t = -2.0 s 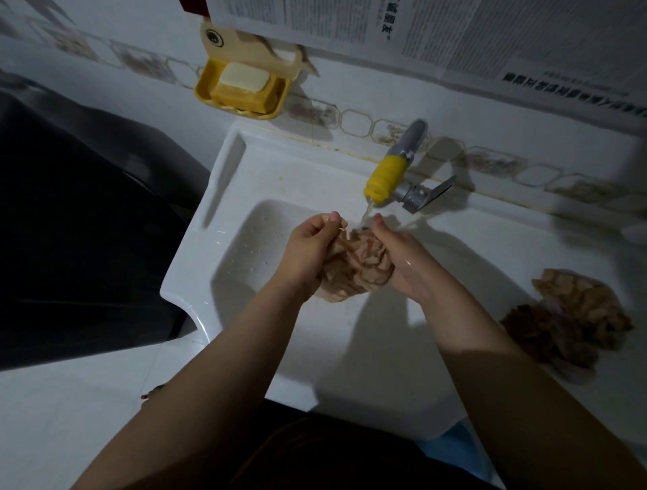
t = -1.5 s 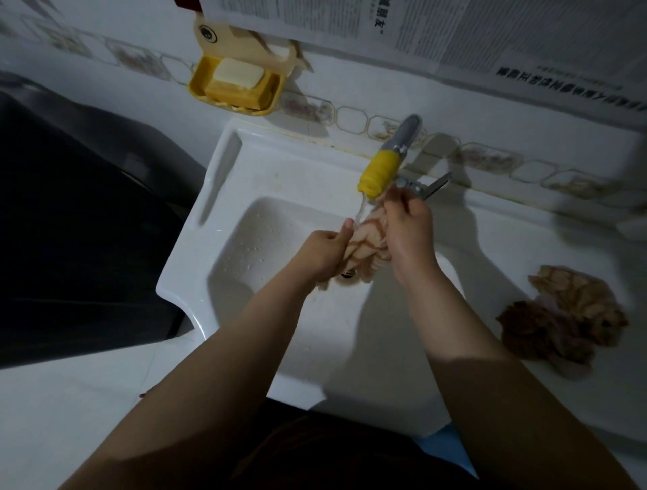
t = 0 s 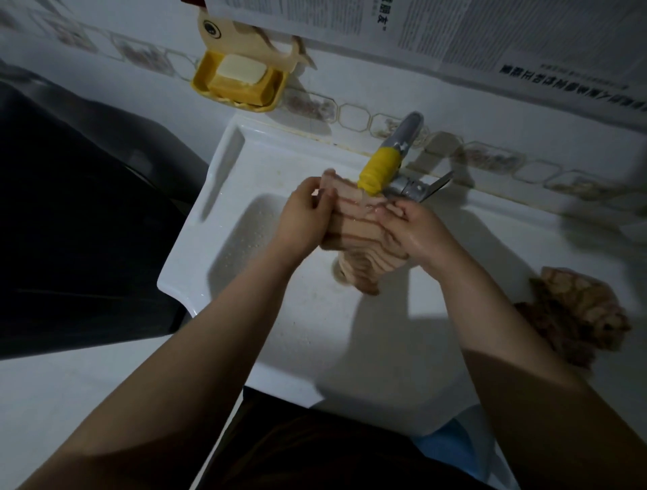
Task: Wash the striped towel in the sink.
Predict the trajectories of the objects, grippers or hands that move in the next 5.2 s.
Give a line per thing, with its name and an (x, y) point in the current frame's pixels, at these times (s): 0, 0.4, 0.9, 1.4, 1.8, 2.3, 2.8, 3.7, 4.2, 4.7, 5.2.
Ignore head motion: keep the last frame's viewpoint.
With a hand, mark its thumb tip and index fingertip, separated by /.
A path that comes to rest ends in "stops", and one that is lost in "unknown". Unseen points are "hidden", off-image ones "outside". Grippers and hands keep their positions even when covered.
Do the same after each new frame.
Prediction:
beige towel with red stripes: (359, 232) (342, 286) (348, 267) (350, 248) (341, 253) (341, 278) (336, 246) (348, 275) (352, 246) (344, 286) (350, 264)
left hand: (332, 183)/(333, 193) (342, 187)/(358, 205) (374, 214)/(360, 252) (336, 193)/(342, 204) (339, 192)/(350, 207) (334, 188)/(349, 208) (321, 191)/(330, 205) (345, 200)/(355, 217) (320, 207)/(334, 214) (336, 191)/(348, 210) (358, 195)/(381, 229)
right hand: (372, 209)/(367, 216) (349, 186)/(347, 219) (360, 188)/(355, 215) (355, 235)/(359, 238) (339, 186)/(336, 219) (337, 182)/(336, 214) (363, 232)/(360, 236) (350, 191)/(345, 213) (373, 203)/(377, 225) (345, 196)/(338, 223) (359, 196)/(356, 214)

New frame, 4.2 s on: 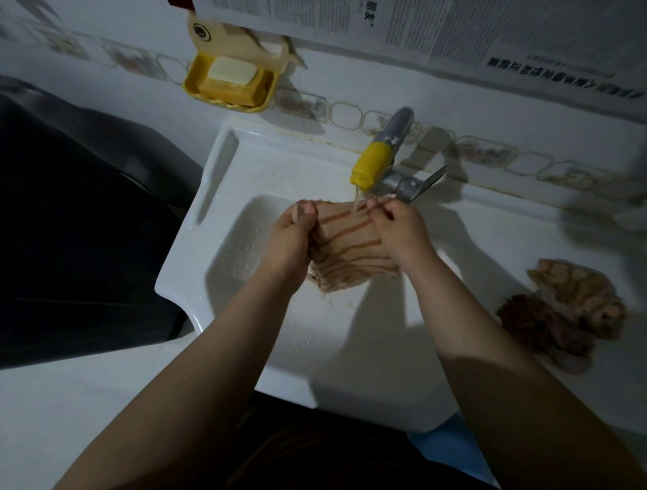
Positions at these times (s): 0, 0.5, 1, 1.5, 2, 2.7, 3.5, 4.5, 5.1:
beige towel with red stripes: (348, 242) (341, 283) (346, 261) (333, 218) (357, 254) (335, 254) (347, 217) (363, 264) (332, 229)
left hand: (314, 204)/(329, 211) (330, 189)/(343, 207) (352, 192)/(376, 225) (322, 157)/(333, 178) (348, 210)/(353, 219) (330, 204)/(338, 213) (307, 190)/(322, 205) (378, 237)/(349, 246) (307, 180)/(320, 202)
right hand: (368, 199)/(372, 221) (339, 193)/(333, 220) (353, 193)/(351, 211) (350, 214)/(331, 236) (359, 195)/(351, 221) (340, 201)/(337, 228) (356, 222)/(363, 207) (363, 203)/(354, 225) (335, 272)/(339, 270)

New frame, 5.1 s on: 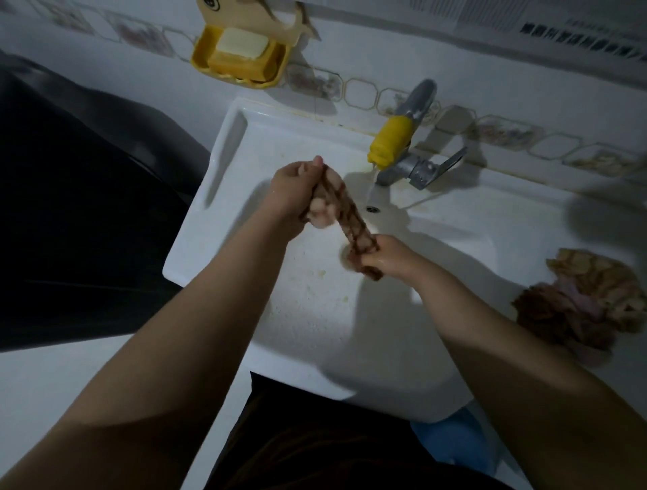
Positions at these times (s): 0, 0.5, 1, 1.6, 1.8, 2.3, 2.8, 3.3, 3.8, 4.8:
beige towel with red stripes: (344, 214) (347, 243) (354, 237) (330, 202) (320, 219) (330, 219) (333, 210) (366, 223) (341, 214) (341, 215)
left hand: (320, 162)/(332, 185) (346, 200)/(358, 213) (367, 214)/(351, 237) (301, 204)/(309, 203) (296, 199)/(310, 198) (305, 195)/(324, 170) (304, 182)/(313, 174) (350, 186)/(366, 200) (363, 184)/(343, 181) (356, 181)/(335, 181)
right hand: (347, 259)/(351, 257) (340, 190)/(331, 184) (380, 175)/(367, 180) (371, 229)/(372, 213) (377, 230)/(370, 219) (358, 224)/(344, 218) (353, 249)/(351, 248) (369, 170)/(361, 198) (352, 170)/(344, 199) (348, 167)/(342, 196)

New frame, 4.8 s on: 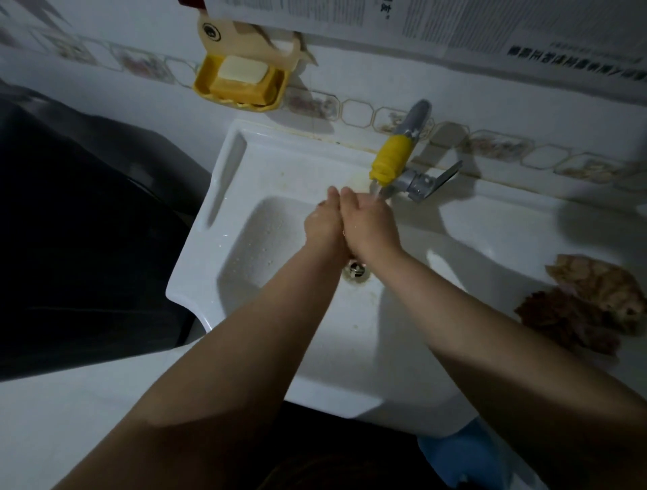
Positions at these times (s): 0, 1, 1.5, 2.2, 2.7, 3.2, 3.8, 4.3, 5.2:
beige towel with red stripes: (343, 230) (348, 225) (343, 228) (352, 226) (363, 237) (348, 233) (354, 259) (366, 224) (369, 231)
left hand: (356, 196)/(336, 197) (342, 210)/(350, 215) (324, 183)/(323, 194) (341, 192)/(362, 223) (348, 186)/(390, 213) (342, 207)/(358, 220) unknown
right hand: (348, 184)/(343, 211) (362, 222)/(353, 220) (376, 234)/(373, 221) (363, 198)/(353, 191) (363, 191)/(363, 191) (346, 219)/(354, 226) (332, 208)/(320, 197) (376, 182)/(375, 205) (357, 178)/(359, 188)

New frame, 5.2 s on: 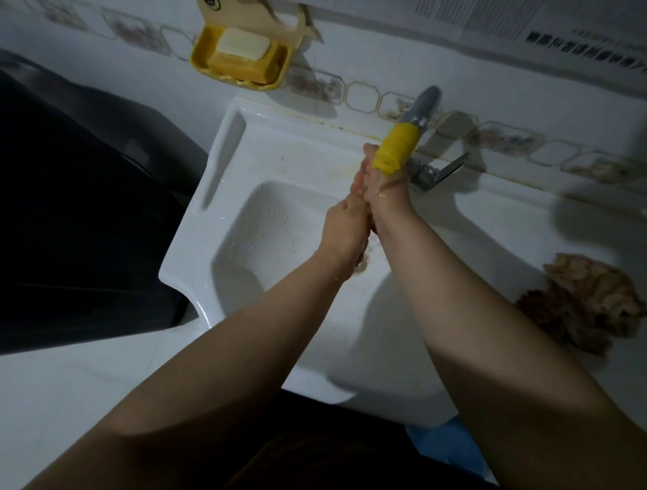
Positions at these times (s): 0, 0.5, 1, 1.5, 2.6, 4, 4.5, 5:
beige towel with red stripes: (368, 222) (348, 204) (362, 187) (349, 215) (369, 226) (361, 230) (345, 217) (391, 218)
left hand: (355, 188)/(364, 220) (316, 170)/(326, 184) (354, 181)/(375, 196) (347, 176)/(324, 174) (356, 219)/(366, 183) (360, 188)/(368, 214) (323, 177)/(336, 184) (357, 251)/(351, 238)
right hand: (359, 166)/(360, 177) (368, 213)/(361, 204) (340, 183)/(368, 164) (334, 176)/(337, 164) (383, 161)/(341, 198) unknown

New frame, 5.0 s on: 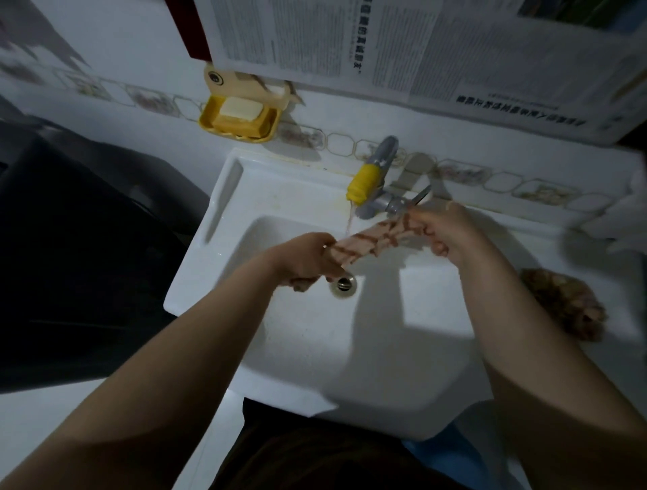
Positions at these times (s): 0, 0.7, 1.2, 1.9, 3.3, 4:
beige towel with red stripes: (369, 241) (362, 266) (340, 279) (331, 282) (350, 283) (351, 295)
left hand: (341, 271)/(336, 260) (313, 299)/(305, 301) (301, 260)/(354, 298) (346, 316)/(351, 304) (332, 300)/(321, 306) (356, 326)/(345, 308)
right hand: (405, 208)/(415, 212) (417, 224)/(435, 240) (357, 246)/(356, 246) (361, 273)/(335, 241) (345, 315)/(372, 254) (367, 283)/(361, 273)

